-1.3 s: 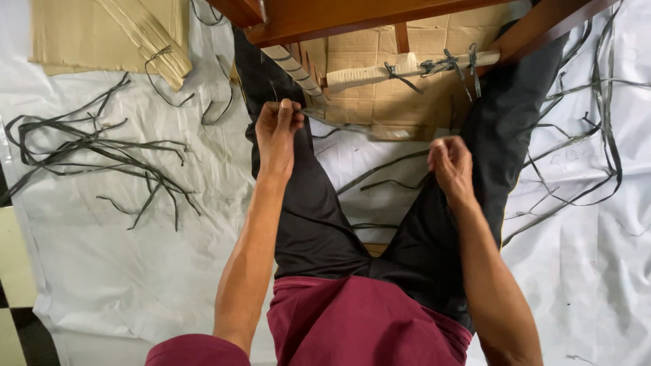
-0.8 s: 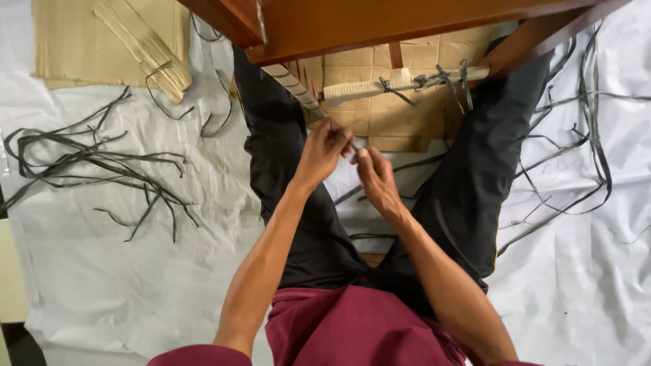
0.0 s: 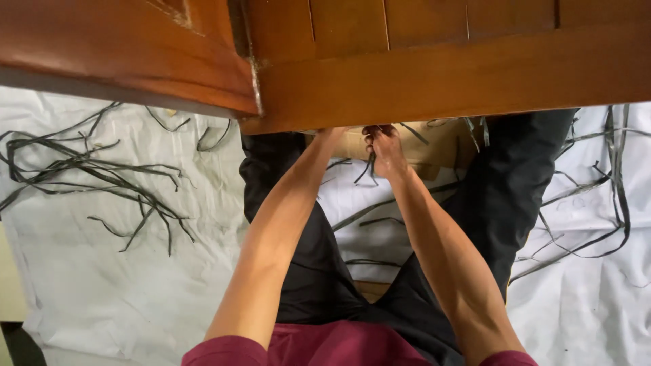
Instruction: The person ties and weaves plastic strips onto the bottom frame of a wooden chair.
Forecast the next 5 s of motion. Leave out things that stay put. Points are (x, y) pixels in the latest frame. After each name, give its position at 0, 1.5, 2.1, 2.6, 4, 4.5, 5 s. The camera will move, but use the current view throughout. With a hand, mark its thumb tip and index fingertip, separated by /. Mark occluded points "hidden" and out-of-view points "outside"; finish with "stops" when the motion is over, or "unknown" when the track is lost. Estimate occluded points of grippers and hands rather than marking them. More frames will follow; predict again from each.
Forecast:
dark gray plastic strip: (369, 158) (372, 119) (380, 115) (390, 127) (379, 117) (366, 115) (367, 120)
left hand: (362, 103)/(361, 92) (372, 116)/(370, 109) (375, 127)/(372, 121) (384, 127)/(380, 122) (380, 103)/(372, 107) (381, 92)/(375, 93) (365, 78)/(358, 78)
right hand: (372, 124)/(369, 126) (369, 125)/(370, 114) (383, 109)/(380, 105) (378, 127)/(376, 118) (376, 123)/(383, 118) (376, 119)/(379, 121) (380, 157)/(387, 157)

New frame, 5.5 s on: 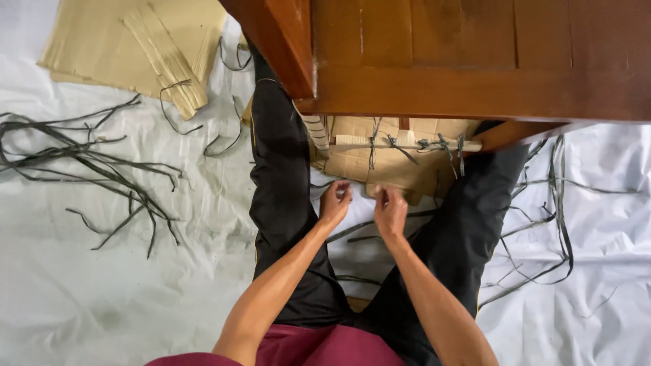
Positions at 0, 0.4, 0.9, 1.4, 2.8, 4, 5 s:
dark gray plastic strip: (321, 185) (321, 185) (321, 185) (321, 185) (364, 214) (368, 213) (356, 161)
left hand: (349, 189)/(346, 186) (358, 194)/(355, 187) (353, 230)/(352, 215) (357, 202)/(353, 194) (365, 209)/(368, 215) (341, 173)/(340, 167) (358, 136)/(354, 129)
right hand: (379, 189)/(380, 192) (394, 169)/(395, 171) (396, 205)/(396, 204) (392, 209)/(390, 207) (375, 221)/(373, 222) (366, 206)/(364, 208) (348, 162)/(345, 163)

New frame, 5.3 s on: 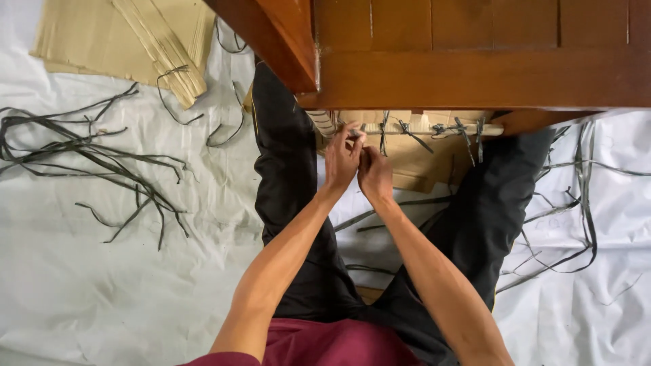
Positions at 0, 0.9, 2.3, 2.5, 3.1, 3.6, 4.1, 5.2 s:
left hand: (362, 136)/(359, 126) (360, 142)/(353, 132) (359, 138)/(358, 130) (355, 142)/(356, 135) (359, 140)/(359, 131) (352, 129)/(357, 136) (347, 142)/(347, 146) (356, 133)/(353, 134)
right hand: (363, 151)/(360, 152) (371, 139)/(364, 133) (370, 137)/(368, 136) (370, 138)/(366, 136) (366, 143)/(365, 141) (364, 136)/(363, 130) (374, 105)/(376, 98) (360, 121)/(358, 118)

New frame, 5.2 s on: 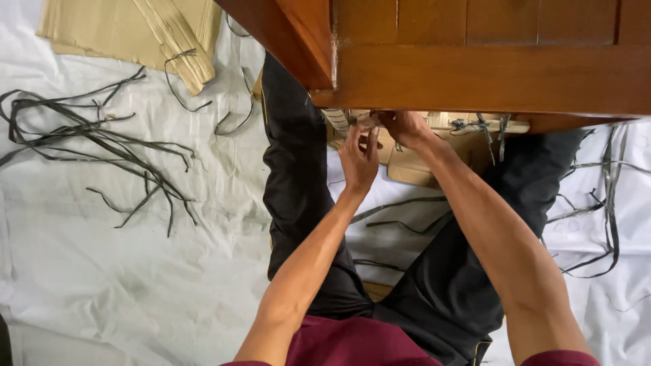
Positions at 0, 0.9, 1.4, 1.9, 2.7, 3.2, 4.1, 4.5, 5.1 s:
dark gray plastic strip: (366, 121) (380, 132) (380, 127) (374, 132) (372, 137) (372, 129) (381, 137) stops
left hand: (375, 129)/(371, 129) (371, 142)/(372, 139) (373, 129)/(375, 119) (373, 131)/(371, 125) (368, 132)/(367, 128) (364, 127)/(358, 125) (364, 195)/(363, 183) (367, 204)/(367, 192) (369, 207)/(368, 197)
right hand: (379, 114)/(376, 112) (384, 116)/(380, 120) (385, 123)/(382, 122) (376, 128)/(374, 115) (379, 134)/(376, 117) (382, 137)/(380, 125) (406, 196)/(407, 196) (397, 203)/(397, 204) (396, 201)/(395, 201)

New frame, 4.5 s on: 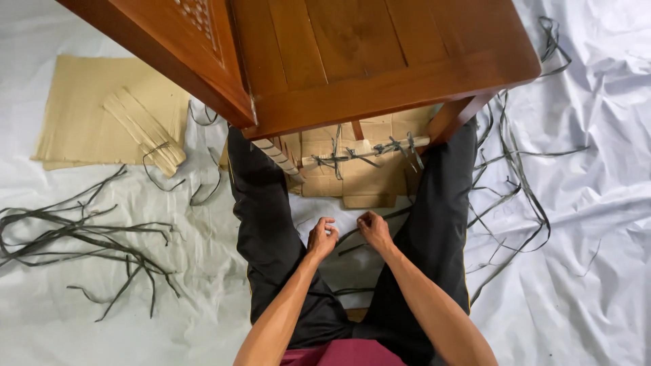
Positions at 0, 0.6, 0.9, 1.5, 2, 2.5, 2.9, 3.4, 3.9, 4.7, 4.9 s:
left hand: (336, 230)/(333, 220) (339, 233)/(336, 225) (339, 234)/(337, 227) (338, 234)/(336, 228) (337, 234)/(335, 228) (348, 226)/(349, 222) (443, 309)/(452, 293) (330, 224)/(331, 223) (344, 246)/(343, 240) stops
right hand: (359, 219)/(360, 221) (359, 221)/(360, 222) (356, 219)/(356, 221) (355, 219)/(355, 221) (355, 218)/(355, 220) (353, 224)/(355, 223) (339, 258)/(338, 249) (342, 236)/(347, 236) (344, 230)/(347, 230) stops

